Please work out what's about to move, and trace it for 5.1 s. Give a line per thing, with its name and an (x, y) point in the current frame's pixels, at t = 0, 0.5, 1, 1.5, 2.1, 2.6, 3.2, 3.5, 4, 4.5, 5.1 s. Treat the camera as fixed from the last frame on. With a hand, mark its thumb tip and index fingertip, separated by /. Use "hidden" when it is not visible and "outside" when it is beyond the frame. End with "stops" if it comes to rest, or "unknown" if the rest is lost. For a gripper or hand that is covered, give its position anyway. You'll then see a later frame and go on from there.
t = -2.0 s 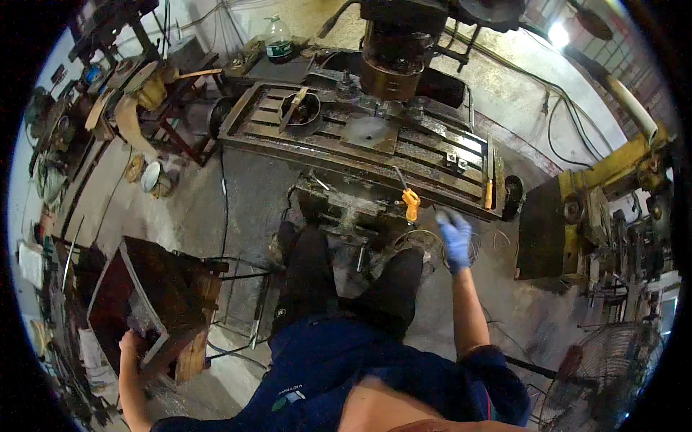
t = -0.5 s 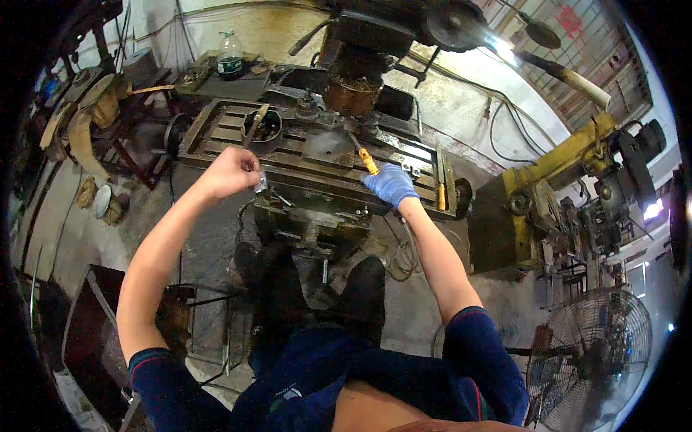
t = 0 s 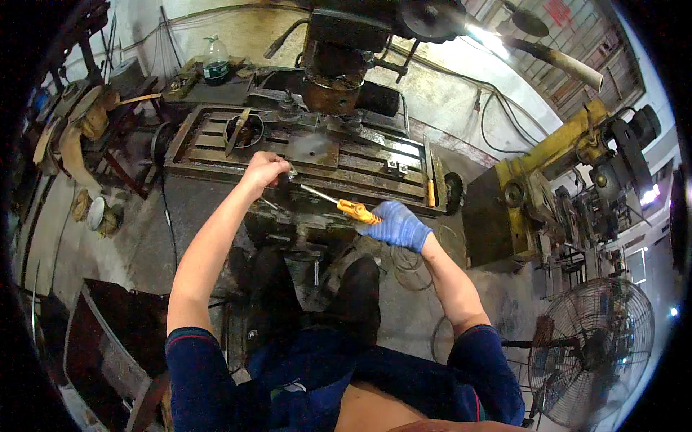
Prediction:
yellow air blow gun: (353, 210) (363, 196) (358, 209) stops
wooden-handled oil brush: (238, 130) (238, 130) (238, 130) (238, 130) (238, 130) (236, 126) (304, 124) (308, 127) (317, 137) (314, 138) (313, 132)
long drill press feed lever: (546, 56) (546, 56) (546, 56) (551, 51) (489, 94) (498, 97) (497, 102) (492, 104) (482, 107) (482, 110) (504, 108)
small square metal nut: (291, 172) (311, 136) (322, 127) (321, 125) (315, 127) hidden hidden hidden hidden hidden hidden
left hand: (289, 166)/(285, 169) (310, 147)/(310, 142) (321, 136)/(320, 129) (319, 130)/(310, 126) (312, 132)/(303, 126) (232, 146)/(229, 131) (297, 125)/(295, 122) (297, 130)/(296, 126) (301, 139)/(300, 135) (299, 143)/(299, 140) (297, 143)/(297, 137)
right hand: (359, 227)/(377, 224) (354, 206)/(358, 201) (390, 228)/(396, 223) (622, 86)/(605, 58) (550, 162)/(526, 146) (550, 154)/(529, 140) (547, 159)/(527, 144) (538, 167)/(518, 157) (521, 172)/(502, 169) (518, 173)/(499, 169) (539, 146)/(524, 134)

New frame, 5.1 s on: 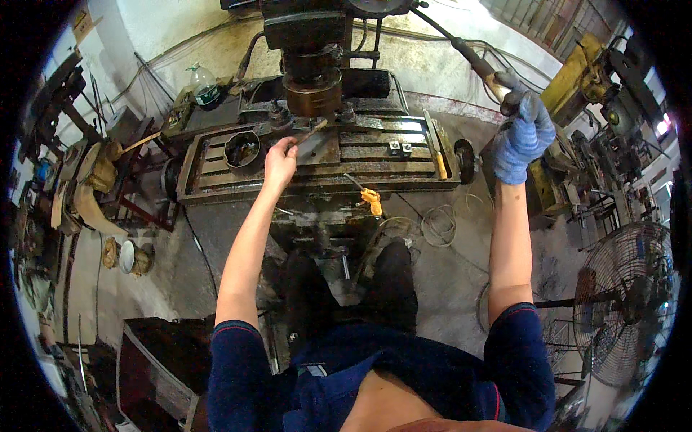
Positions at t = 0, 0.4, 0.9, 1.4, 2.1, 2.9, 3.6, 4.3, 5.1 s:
yellow air blow gun: (371, 198) (371, 198) (371, 198) (372, 195) (347, 169) (356, 264) (330, 283) (323, 270) (320, 270)
wooden-handled oil brush: (308, 134) (306, 129) (244, 136) (238, 153) stops
long drill press feed lever: (478, 64) (493, 38) outside stops
small square metal nut: hidden hidden hidden hidden hidden hidden hidden (187, 425) (150, 322)
left hand: (295, 149)/(294, 142) (292, 140)/(290, 135) (236, 155)/(234, 146) (231, 173)/(221, 162) (256, 292)/(253, 292) (290, 233)/(299, 230) (183, 367)/(174, 350) (190, 415)/(188, 417) (143, 318)/(142, 312)
right hand: (529, 96)/(511, 86) (561, 54)/(544, 45) (514, 95)/(515, 81) (368, 210)/(370, 206) (355, 186)/(373, 183) (367, 277)/(385, 268) (349, 303)/(342, 290) (340, 292)/(346, 280) (332, 295)/(326, 277)

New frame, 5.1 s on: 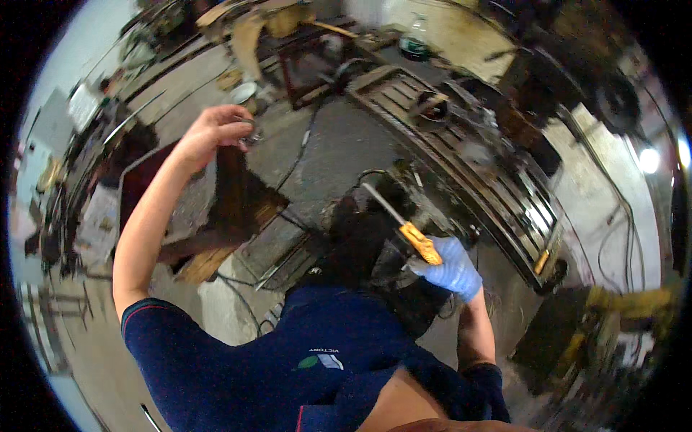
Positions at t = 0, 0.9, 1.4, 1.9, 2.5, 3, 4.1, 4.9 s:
yellow air blow gun: (417, 240) (496, 214) (481, 231) stops
long drill press feed lever: hidden hidden hidden hidden (672, 187) (638, 192) (635, 201) (626, 212)
small square metal nut: (250, 137) (484, 150) (482, 152) (492, 145) (492, 145) (490, 145) (477, 142) hidden
left hand: (249, 128)/(252, 124) (478, 156)/(477, 144) (476, 157)/(477, 148) (488, 151)/(486, 143) (490, 148)/(483, 137) (487, 148)/(480, 138) (476, 146)/(477, 137) (262, 101)/(267, 87)
right hand: (411, 265)/(416, 249) (487, 222)/(490, 220) (485, 247)/(491, 245) (513, 281)/(515, 281) unknown

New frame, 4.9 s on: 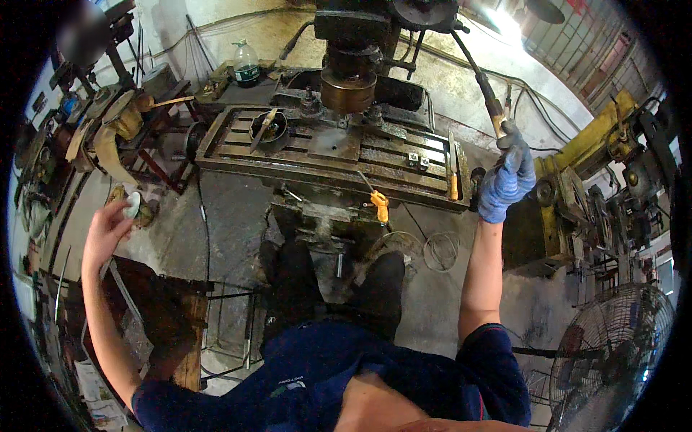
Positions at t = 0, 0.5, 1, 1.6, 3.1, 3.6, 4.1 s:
yellow air blow gun: (378, 201) (378, 201) (378, 201) (378, 201) (364, 156) (372, 215) (404, 188)
long drill press feed lever: (488, 94) (491, 94) (502, 93) (519, 74) (558, 33) stops
small square metal nut: hidden hidden hidden hidden (305, 149) (305, 170) (307, 166)
left hand: (131, 225)/(129, 209) (132, 348)/(127, 344) (152, 346)/(157, 345) (144, 347)/(144, 340) (302, 156)/(303, 141) (301, 160)/(301, 163) (299, 158)/(303, 153)
right hand: (515, 147)/(507, 135) (519, 143)/(508, 132) (532, 137)/(526, 122) (568, 124)/(561, 104) (367, 173)/(384, 174) (372, 236)/(388, 234) (395, 209)/(401, 198)

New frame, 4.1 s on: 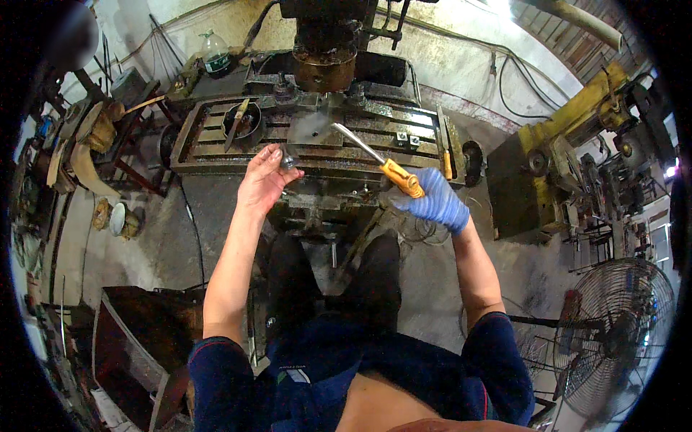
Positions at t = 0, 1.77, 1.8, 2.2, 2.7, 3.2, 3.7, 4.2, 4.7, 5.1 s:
yellow air blow gun: (398, 176) (367, 186) stops
long drill press feed lever: (562, 10) (562, 10) (562, 10) (517, 60) (520, 53) (520, 57) (512, 61) (507, 58) stops
small square metal nut: (288, 161) (318, 104) (316, 104) (322, 105) (321, 105) (320, 105) (321, 105) (306, 103) hidden hidden
left hand: (278, 153)/(282, 147) (317, 110)/(307, 105) (319, 109)/(309, 104) (320, 111)/(309, 108) (318, 110)/(306, 108) (320, 110)/(305, 108) (318, 109)/(307, 107) (301, 113)/(298, 100) (229, 145)/(227, 130) (232, 134)/(234, 130)
right hand: (390, 200)/(394, 186) (578, 68)/(577, 46) (596, 62)/(590, 39) (563, 103)/(562, 89) (582, 103)/(562, 81) (584, 107)/(561, 86) (567, 120)/(546, 100) (564, 123)/(544, 103) (568, 115)/(545, 94) (573, 113)/(549, 93)

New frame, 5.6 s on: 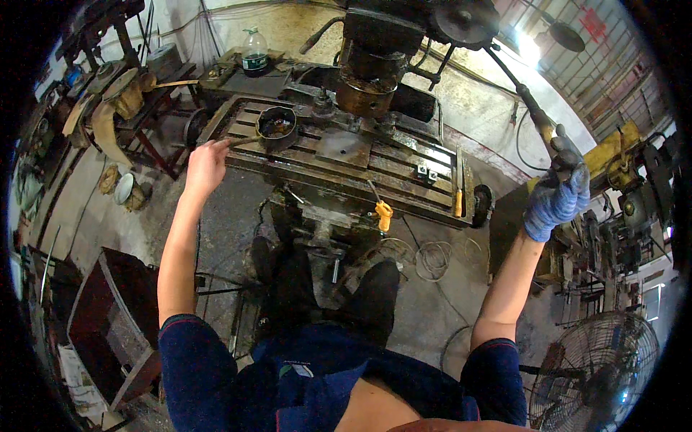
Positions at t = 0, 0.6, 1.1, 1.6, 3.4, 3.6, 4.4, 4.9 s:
yellow air blow gun: (383, 211) (383, 211) (383, 211) (383, 211) (383, 211) (383, 211) (392, 204) (366, 167)
wooden-handled oil brush: (244, 140) (330, 118) (336, 131) (277, 117) (269, 124) stops
long drill press feed lever: (535, 109) (531, 112) (524, 119) (516, 122) hidden hidden (583, 64) (583, 64)
left hand: (228, 147)/(231, 139) (322, 120)/(322, 119) (321, 132)/(324, 132) (255, 124)/(260, 122) (212, 201)/(219, 204) (217, 199)/(223, 202) (225, 227)/(229, 226) (234, 234)/(237, 234)
right hand: (580, 171)/(565, 151) (573, 172)/(558, 158) (563, 182)/(542, 171) (548, 190)/(528, 182) (616, 100)/(608, 92) (645, 93)/(631, 76) (380, 217)/(394, 207) (365, 185)/(385, 187)

